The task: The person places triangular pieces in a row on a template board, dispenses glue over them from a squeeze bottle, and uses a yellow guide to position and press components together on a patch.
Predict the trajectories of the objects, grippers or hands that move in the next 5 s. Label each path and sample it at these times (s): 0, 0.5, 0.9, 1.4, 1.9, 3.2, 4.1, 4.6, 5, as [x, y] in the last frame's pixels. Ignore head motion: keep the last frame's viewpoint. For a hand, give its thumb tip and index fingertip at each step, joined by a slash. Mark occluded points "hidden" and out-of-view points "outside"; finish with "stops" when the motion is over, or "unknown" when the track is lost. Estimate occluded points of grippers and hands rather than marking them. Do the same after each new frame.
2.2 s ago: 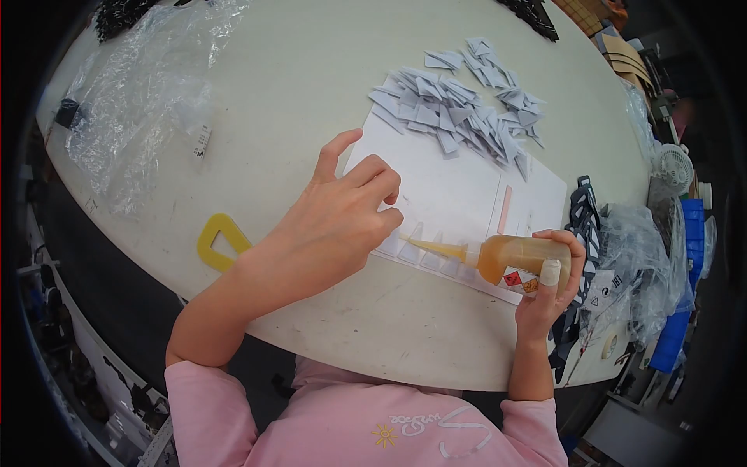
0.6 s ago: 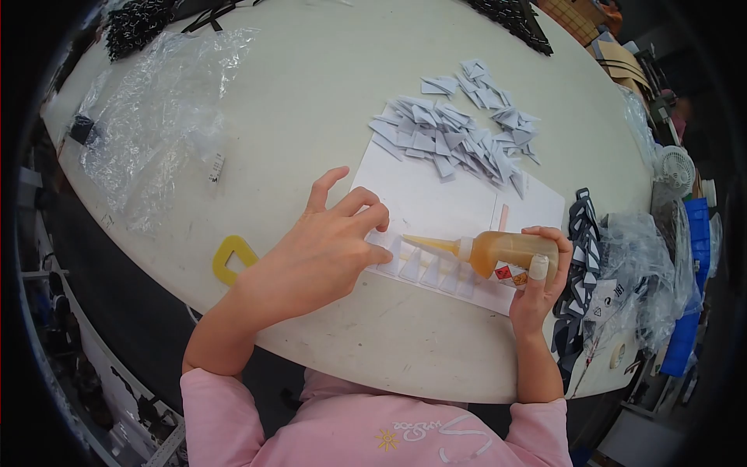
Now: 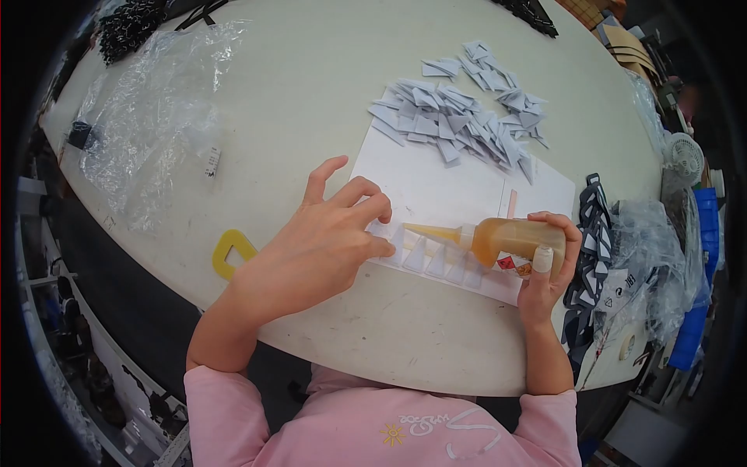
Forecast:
amber glue squeeze bottle: [514, 245] [514, 246] [512, 247] [512, 253] [511, 262] [509, 254] [500, 266] [537, 261] [506, 239]
left hand: [353, 250]/[387, 255] [353, 250]/[388, 255] [350, 252]/[388, 256] [349, 251]/[387, 256] [348, 250]/[386, 255] [339, 223]/[360, 223] [343, 220]/[361, 217] [339, 219]/[361, 217] [331, 244]/[355, 248]
right hand: [536, 253]/[550, 216] [536, 252]/[549, 216] [538, 253]/[547, 216] [539, 256]/[543, 220] [537, 261]/[537, 225] [537, 258]/[548, 225] [526, 270]/[536, 233] [566, 241]/[538, 217] [538, 247]/[546, 207]

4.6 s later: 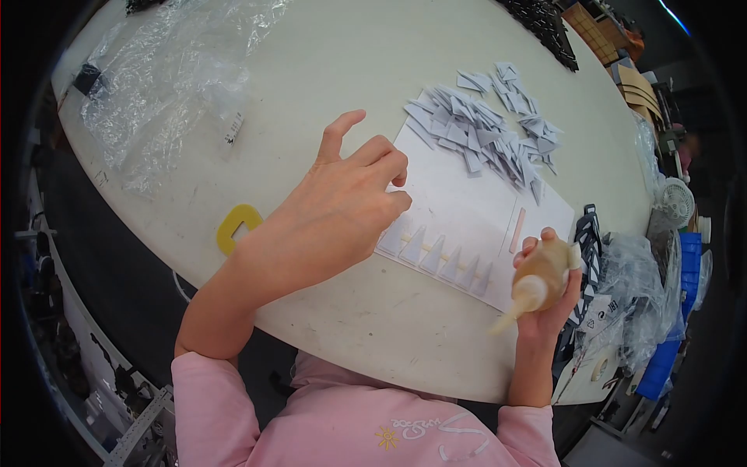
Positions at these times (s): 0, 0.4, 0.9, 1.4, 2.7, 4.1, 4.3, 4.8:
amber glue squeeze bottle: [544, 276] [522, 252] [511, 250] [511, 253] [506, 265] [509, 246] [507, 246] [505, 253]
left hand: [371, 211]/[393, 212] [357, 234]/[381, 242] [355, 234]/[381, 243] [353, 234]/[382, 243] stops
right hand: [573, 260]/[549, 236] [552, 262]/[559, 229] [532, 262]/[549, 229] [537, 263]/[546, 229] [532, 269]/[537, 235] [536, 241]/[537, 216] [533, 240]/[535, 216] [532, 247]/[532, 220]

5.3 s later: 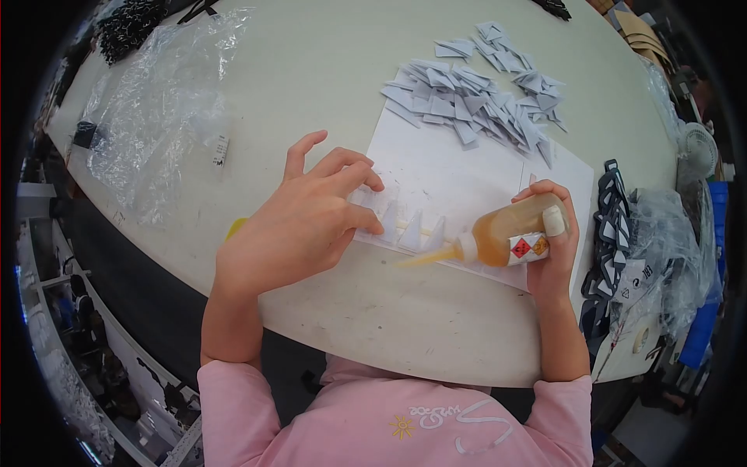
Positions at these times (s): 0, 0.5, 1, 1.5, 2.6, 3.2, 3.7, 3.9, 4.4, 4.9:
amber glue squeeze bottle: [515, 232] [535, 224] [515, 222] [510, 225] [503, 239] [572, 203] [502, 209] [496, 209] stops
left hand: [339, 228]/[371, 235] [317, 172]/[349, 172] [316, 166]/[346, 161] [322, 165]/[349, 158] [327, 165]/[352, 157] [312, 190]/[339, 187] [316, 226]/[350, 220] [305, 221]/[348, 219] stops
right hand: [552, 214]/[536, 186] [562, 231]/[578, 185] [537, 227]/[557, 188] [533, 227]/[551, 189] [523, 241]/[542, 196] [614, 198]/[579, 165] [525, 212]/[540, 175] [515, 217]/[537, 174] [509, 213]/[532, 170] [515, 208]/[531, 170]

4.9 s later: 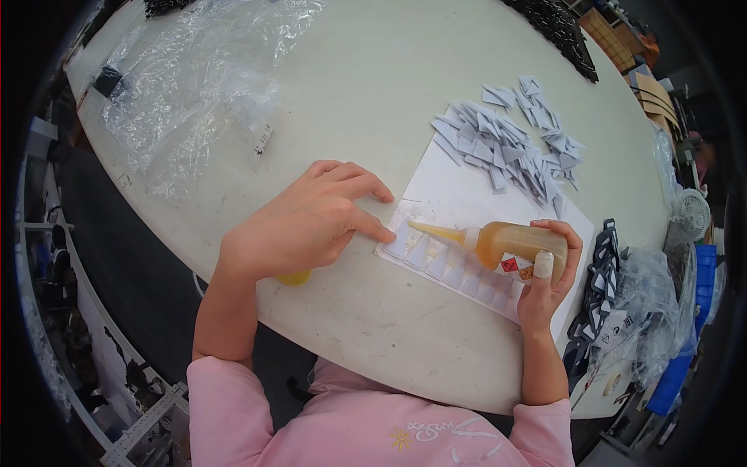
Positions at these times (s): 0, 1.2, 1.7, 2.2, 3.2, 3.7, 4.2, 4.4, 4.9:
amber glue squeeze bottle: [517, 251] [515, 269] [530, 245] [520, 249] [514, 253] [504, 261] [500, 266] [543, 259] [532, 241]
left hand: [344, 232]/[387, 239] [342, 231]/[388, 237] [344, 230]/[383, 233] [338, 233]/[381, 244] [338, 234]/[379, 245] [331, 227]/[369, 237] [333, 225]/[367, 235] [334, 224]/[367, 234] [353, 229]/[390, 239]
right hand: [537, 254]/[552, 224] [547, 266]/[543, 230] [562, 251]/[572, 218] [544, 255]/[558, 224] [538, 257]/[552, 225] [531, 265]/[545, 228] [526, 268]/[539, 230] [578, 243]/[549, 210] [562, 237]/[563, 202]

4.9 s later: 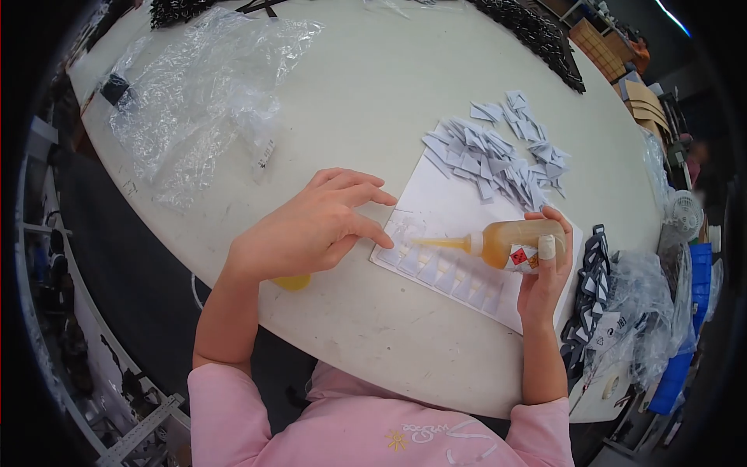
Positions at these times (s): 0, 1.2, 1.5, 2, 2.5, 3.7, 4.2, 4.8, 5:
amber glue squeeze bottle: [518, 245] [508, 247] [506, 251] [507, 255] [621, 241] [607, 406] [606, 398] stops
yellow triangular guide: [291, 281] [291, 281] [291, 281] [291, 281] [291, 281] [291, 281] [291, 281] [319, 308] [323, 321]
left hand: [350, 236]/[384, 246] [346, 242]/[384, 254] [347, 243]/[384, 255] [350, 245]/[385, 254] [357, 184]/[384, 193] [367, 166]/[379, 169] [281, 198]/[304, 182] [313, 334]/[316, 279] [320, 342]/[320, 297]
right hand: [545, 239]/[546, 208] [519, 246]/[532, 214] [518, 251]/[529, 217] [523, 251]/[526, 217] [620, 234]/[598, 210] [598, 394]/[609, 405] [623, 407]/[627, 410] [521, 349]/[548, 331] [521, 344]/[549, 317]

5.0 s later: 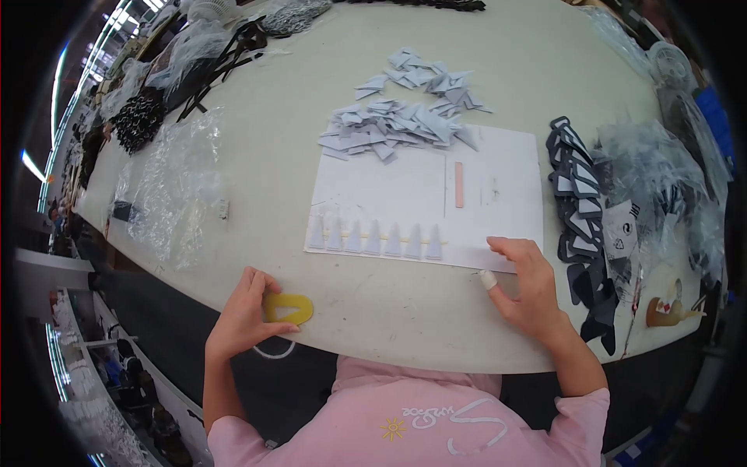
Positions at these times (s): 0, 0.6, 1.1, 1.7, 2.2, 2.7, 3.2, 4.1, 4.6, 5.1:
yellow triangular guide: [287, 309] [412, 312] [410, 311] [410, 311] [411, 312] [413, 313] [418, 315] [430, 321] stops
light gray triangular piece: [434, 243] [434, 243] [434, 243] [434, 243] [434, 243] [423, 238] [441, 228] [422, 322] stops
left hand: [290, 327]/[275, 290] [385, 340]/[400, 318] [341, 340]/[346, 309] [339, 328]/[339, 299] [383, 344]/[387, 299] [386, 340]/[387, 296] [394, 337]/[398, 294] [402, 341]/[405, 302] stops
right hand: [487, 282]/[494, 240] [496, 268]/[503, 227] [512, 247]/[509, 224] [491, 259]/[485, 223] [436, 242]/[435, 217] [430, 233]/[435, 222] [449, 221]/[452, 219] [433, 334]/[443, 325] [440, 339]/[451, 331] [437, 336]/[448, 329]

